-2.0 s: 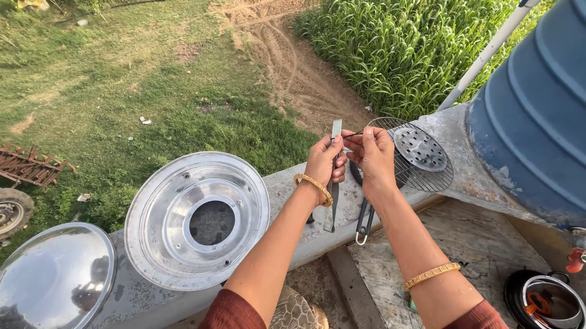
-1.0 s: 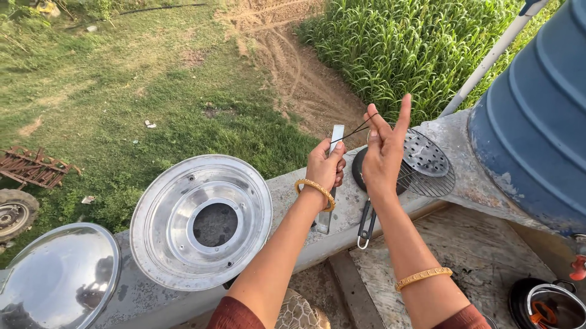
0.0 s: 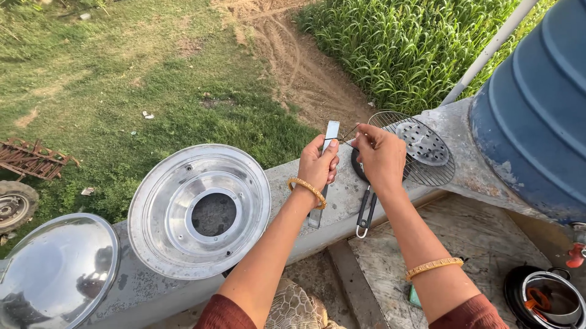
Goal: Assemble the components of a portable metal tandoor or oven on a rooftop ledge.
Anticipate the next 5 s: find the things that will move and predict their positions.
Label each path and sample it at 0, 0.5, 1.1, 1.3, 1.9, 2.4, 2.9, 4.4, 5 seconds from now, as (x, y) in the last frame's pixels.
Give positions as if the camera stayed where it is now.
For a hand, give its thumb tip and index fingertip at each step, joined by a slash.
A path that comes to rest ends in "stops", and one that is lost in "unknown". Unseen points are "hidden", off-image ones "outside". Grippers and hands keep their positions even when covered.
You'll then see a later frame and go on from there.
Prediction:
flat silver metal tongs: (323, 175) (320, 178) (319, 171) (322, 175) (327, 179) (327, 173) (321, 174) (311, 174) (308, 189)
black elastic band: (342, 137) (345, 135) (342, 145) (343, 144) (347, 146) (345, 147) (339, 148) (318, 149) (316, 153)
left hand: (336, 141)/(336, 150) (337, 145)/(339, 158) (339, 150)/(337, 154) (341, 148)/(344, 139) (344, 151)/(344, 150) (343, 155)/(343, 153) (336, 158)/(338, 156) (323, 155)/(321, 157) (308, 148)/(319, 164)
right hand: (364, 132)/(364, 123) (359, 131)/(351, 121) (358, 152)/(346, 153) (354, 157)/(354, 156) (378, 145)/(376, 151) (398, 142)/(363, 133) (382, 167)/(353, 136) (364, 167)/(359, 165) (320, 158)/(322, 153)

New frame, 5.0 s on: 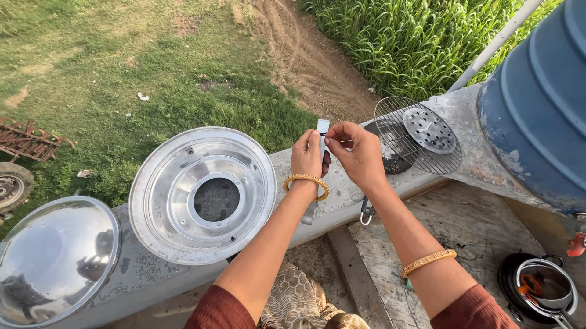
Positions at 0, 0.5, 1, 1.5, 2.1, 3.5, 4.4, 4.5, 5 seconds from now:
flat silver metal tongs: (316, 171) (314, 170) (320, 174) (343, 180) (344, 178) (340, 174) stops
black elastic band: (323, 134) (322, 135) (317, 138) (346, 151) (351, 157) (342, 155) stops
left hand: (315, 130)/(326, 146) (316, 125)/(327, 143) (309, 136)/(324, 145) (329, 186)/(322, 155) (337, 189)/(341, 161) (431, 144)/(431, 117) (422, 143)/(412, 119) (423, 143)/(413, 119) (426, 140)/(419, 118)
right hand: (328, 139)/(331, 135) (328, 140)/(331, 135) (328, 150)/(333, 141) (343, 171)/(342, 174) (344, 174)/(346, 176) (447, 143)/(461, 137) (438, 137)/(446, 142) (439, 137)/(442, 142) (448, 139)/(453, 139)

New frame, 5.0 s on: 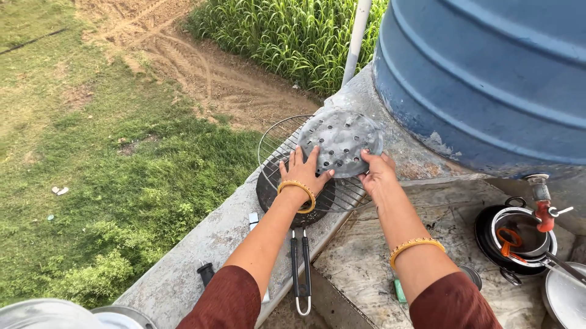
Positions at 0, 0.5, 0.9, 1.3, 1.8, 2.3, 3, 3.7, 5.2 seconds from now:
round perforated metal plate: (341, 143) (286, 173) (203, 233) (128, 301) outside outside outside outside outside
left hand: (332, 174)/(315, 146) (266, 186)/(240, 164) (188, 253)/(147, 239) outside/(59, 327) outside outside outside outside outside
right hand: (363, 152)/(369, 148) (317, 172)/(319, 164) (236, 225)/(242, 197) (163, 285)/(169, 250) outside outside outside outside outside

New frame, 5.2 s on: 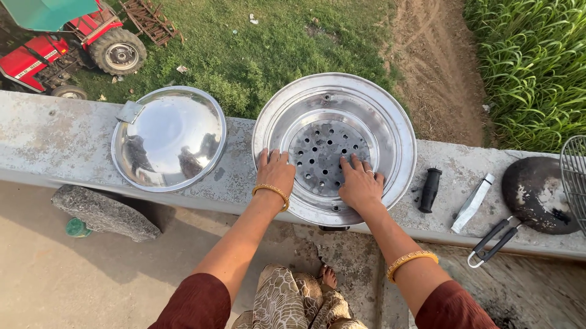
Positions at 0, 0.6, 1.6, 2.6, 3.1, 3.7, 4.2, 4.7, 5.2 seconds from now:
round perforated metal plate: (329, 157) (329, 158) (326, 157) (325, 156) (331, 154) (334, 146) (329, 153) (324, 157) (324, 157)
left hand: (287, 173)/(287, 173) (288, 176)/(289, 177) (286, 171)/(285, 157) (312, 189)/(313, 172) (313, 178)/(316, 164) (283, 148)/(298, 131) (275, 154)/(294, 138) (277, 160)/(293, 141) (278, 162)/(288, 147)
right hand: (347, 189)/(343, 157) (341, 191)/(341, 179) (368, 153)/(365, 140) (354, 152)/(346, 149) (352, 165)/(346, 148) (337, 165)/(356, 146) (334, 171)/(350, 153) (330, 174)/(345, 156) (330, 174)/(345, 156)

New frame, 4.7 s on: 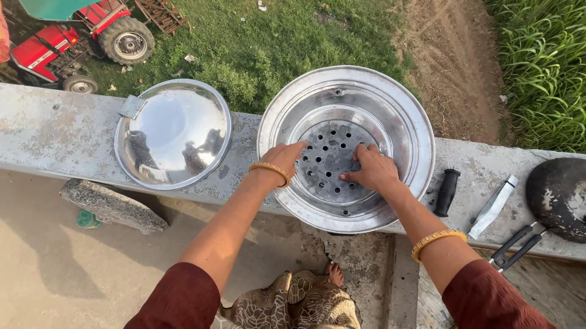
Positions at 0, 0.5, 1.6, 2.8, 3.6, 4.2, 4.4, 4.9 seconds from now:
left hand: (287, 163)/(303, 143) (287, 165)/(299, 150) (303, 178)/(303, 179) (305, 186)/(306, 177) (368, 174)/(375, 156) (376, 175)/(379, 153) (387, 171)/(389, 152) (437, 179)/(440, 171)
right hand: (341, 179)/(358, 159) (341, 178)/(358, 159) (345, 185)/(357, 170) (353, 186)/(369, 173) (411, 165)/(409, 143) (419, 166)/(415, 156) (418, 167)/(421, 160) (456, 187)/(460, 184)

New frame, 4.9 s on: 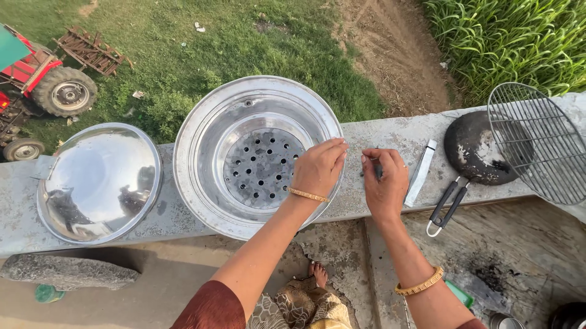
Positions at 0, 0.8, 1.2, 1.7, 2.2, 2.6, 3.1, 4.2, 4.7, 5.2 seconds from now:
small metal screw: hidden hidden hidden hidden (389, 183) (319, 167) (289, 167) (302, 146) stops
small metal screw: hidden hidden hidden hidden (397, 184) (351, 167) (310, 169) (310, 140) stops
left hand: (344, 156)/(346, 147) (378, 181)/(379, 169) (381, 176)/(380, 174) (381, 176)/(380, 174) (394, 187)/(396, 180) (321, 170)/(321, 164) (288, 173)/(290, 166) (303, 149)/(300, 147) stops
right hand: (363, 158)/(366, 154) (398, 194)/(400, 187) (389, 189)/(391, 180) (392, 188)/(390, 184) (391, 191)/(396, 182) (352, 173)/(356, 167) (311, 176)/(314, 170) (311, 144)/(315, 141) stops

